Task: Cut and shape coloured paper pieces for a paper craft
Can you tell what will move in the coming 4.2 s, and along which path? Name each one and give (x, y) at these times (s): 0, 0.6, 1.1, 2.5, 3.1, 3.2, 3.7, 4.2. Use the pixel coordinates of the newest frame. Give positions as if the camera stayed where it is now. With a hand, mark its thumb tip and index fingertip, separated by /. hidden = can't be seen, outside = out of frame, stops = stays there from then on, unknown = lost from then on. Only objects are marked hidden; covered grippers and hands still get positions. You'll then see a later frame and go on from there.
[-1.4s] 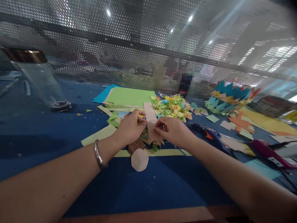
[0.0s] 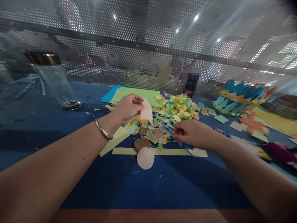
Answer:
yellow paper strip with round cutouts: (138, 118) (138, 118) (147, 114) (147, 110) (146, 89) (149, 91) (162, 99) (158, 98)
small brown disc template: (143, 131) (143, 131) (143, 131) (145, 132) (152, 120) (153, 118) (161, 111) (158, 110)
small pale green paper rectangle: (130, 129) (130, 129) (137, 122) (131, 124) stops
left hand: (145, 107)/(144, 103) (137, 123)/(135, 121) (146, 112)/(141, 114) (140, 110)/(138, 112) (147, 101)/(148, 99) (149, 104)/(151, 102) (162, 115)/(164, 113) (159, 112)/(161, 112)
right hand: (174, 136)/(179, 138) (176, 132)/(180, 136) (170, 128)/(172, 129) (149, 138)/(150, 134) (160, 118)/(156, 121) (161, 116)/(158, 120) (167, 109)/(166, 114) (168, 110)/(168, 114)

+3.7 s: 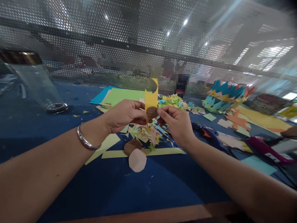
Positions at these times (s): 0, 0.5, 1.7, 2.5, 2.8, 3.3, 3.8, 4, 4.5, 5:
yellow paper strip with round cutouts: (151, 100) (148, 99) (149, 105) (154, 103) (142, 94) (152, 99) (154, 97) (156, 97) (150, 94) (153, 95)
small brown disc template: (152, 112) (149, 111) (152, 118) (152, 116) (143, 105) (153, 112) (158, 110) (159, 111) (154, 108) (156, 110)
small dark scissors: hidden hidden hidden hidden (179, 138) (169, 121) (169, 120) (170, 118) (164, 110) (165, 110)
left hand: (152, 116)/(155, 114) (149, 114)/(152, 113) (154, 120)/(157, 121) (154, 116)/(154, 115) (146, 106)/(146, 106) (156, 112)/(157, 112) (162, 110)/(162, 106) (162, 111)/(162, 106) (157, 108)/(156, 106) (158, 111)/(159, 108)
right hand: (157, 110)/(157, 115) (158, 111)/(159, 115) (155, 117)/(155, 110) (158, 116)/(161, 117) (171, 129)/(173, 131) (171, 116)/(175, 122) (166, 112)/(168, 113) (166, 105)/(169, 114) (166, 107)/(169, 118) (166, 108)/(171, 118)

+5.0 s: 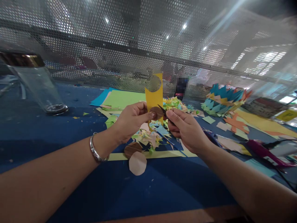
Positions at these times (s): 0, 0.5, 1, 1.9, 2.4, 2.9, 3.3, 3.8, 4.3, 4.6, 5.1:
yellow paper strip with round cutouts: (154, 98) (155, 98) (156, 100) (156, 101) (157, 102) (153, 101) (157, 105) (159, 99) (158, 96) (167, 104) (167, 104)
small brown disc template: (156, 113) (156, 113) (156, 114) (157, 116) (156, 116) (152, 114) (156, 119) (152, 114) (149, 109) (156, 116) (157, 116)
small dark scissors: (165, 113) (165, 113) (165, 114) (165, 114) (164, 114) (162, 114) (168, 113) (168, 107) (163, 112) (165, 113) (165, 113)
left hand: (159, 114)/(160, 111) (161, 114)/(160, 112) (160, 115)/(159, 112) (161, 117)/(160, 114) (160, 119)/(160, 114) (155, 116)/(156, 113) (160, 120)/(160, 117) (162, 111)/(158, 113) (158, 108)/(155, 110) (165, 115)/(162, 117) (165, 115)/(163, 116)
right hand: (166, 111)/(171, 121) (167, 111)/(169, 122) (166, 111)/(167, 122) (166, 112)/(169, 123) (165, 113)/(168, 125) (165, 114)/(168, 125) (160, 120)/(165, 124) (170, 111)/(169, 123) (166, 112)/(169, 128) (167, 112)/(170, 128) (167, 113)/(172, 129)

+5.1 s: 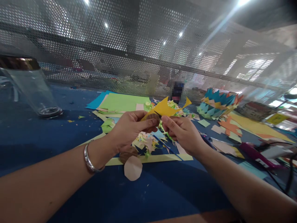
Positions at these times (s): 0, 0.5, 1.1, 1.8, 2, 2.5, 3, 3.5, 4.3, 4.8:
yellow paper strip with round cutouts: (163, 108) (163, 109) (163, 111) (163, 112) (163, 112) (163, 112) (162, 114) (161, 117) (147, 122) (160, 121)
small dark scissors: (161, 118) (161, 117) (161, 116) (161, 116) (161, 116) (161, 117) (161, 119) (160, 121) (167, 118) (165, 111)
left hand: (161, 120)/(159, 121) (160, 120)/(159, 121) (158, 119)/(158, 120) (158, 119)/(157, 121) (158, 120)/(157, 122) (158, 119)/(156, 123) (158, 123)/(154, 127) (158, 126)/(158, 127) (161, 129)/(160, 129) (158, 115)/(155, 117)
right hand: (163, 117)/(168, 133) (163, 117)/(169, 132) (163, 117)/(170, 132) (163, 117)/(171, 132) (163, 117)/(171, 132) (163, 117)/(172, 132) (163, 119)/(173, 133) (162, 121)/(173, 133) (158, 126)/(162, 126) (168, 113)/(165, 126)

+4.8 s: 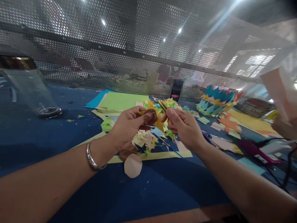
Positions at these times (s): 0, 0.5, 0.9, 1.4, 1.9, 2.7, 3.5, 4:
yellow paper strip with round cutouts: (158, 119) (156, 115) (150, 105) (149, 107) (149, 107) (151, 106) (149, 108) (149, 110)
small brown disc template: (150, 116) (146, 110) (150, 114) (153, 117) (153, 117) (150, 114) (153, 117) (152, 117)
small dark scissors: (164, 108) (159, 112) stops
left hand: (157, 113)/(154, 115) (152, 108)/(147, 109) (155, 112)/(153, 114) (159, 115)/(158, 116) (159, 115)/(157, 117) (155, 113)/(155, 114) (158, 116)/(157, 116) (156, 116)/(156, 116)
right hand: (167, 111)/(164, 123) (163, 113)/(164, 128) (163, 114)/(167, 130) (162, 115)/(168, 129) (162, 114)/(168, 129) (163, 114)/(168, 129) (163, 115)/(169, 130) (163, 115)/(172, 130)

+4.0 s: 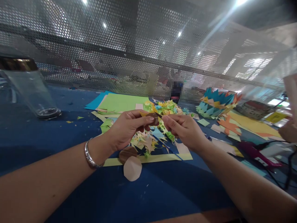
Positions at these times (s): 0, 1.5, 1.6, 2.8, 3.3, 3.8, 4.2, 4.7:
yellow paper strip with round cutouts: (149, 111) (150, 115) (150, 116) (159, 145) stops
small dark scissors: (160, 116) (159, 122) (159, 122) (168, 115) (161, 118) stops
left hand: (157, 118)/(156, 118) (155, 124)/(156, 125) (155, 125)/(156, 125) (160, 122)/(159, 124) (159, 121)/(158, 125) (160, 121)/(160, 127) stops
right hand: (163, 117)/(172, 132) (160, 123)/(175, 133) (159, 123)/(175, 133) (158, 122)/(163, 126) (162, 119)/(166, 132) (161, 120)/(168, 132) stops

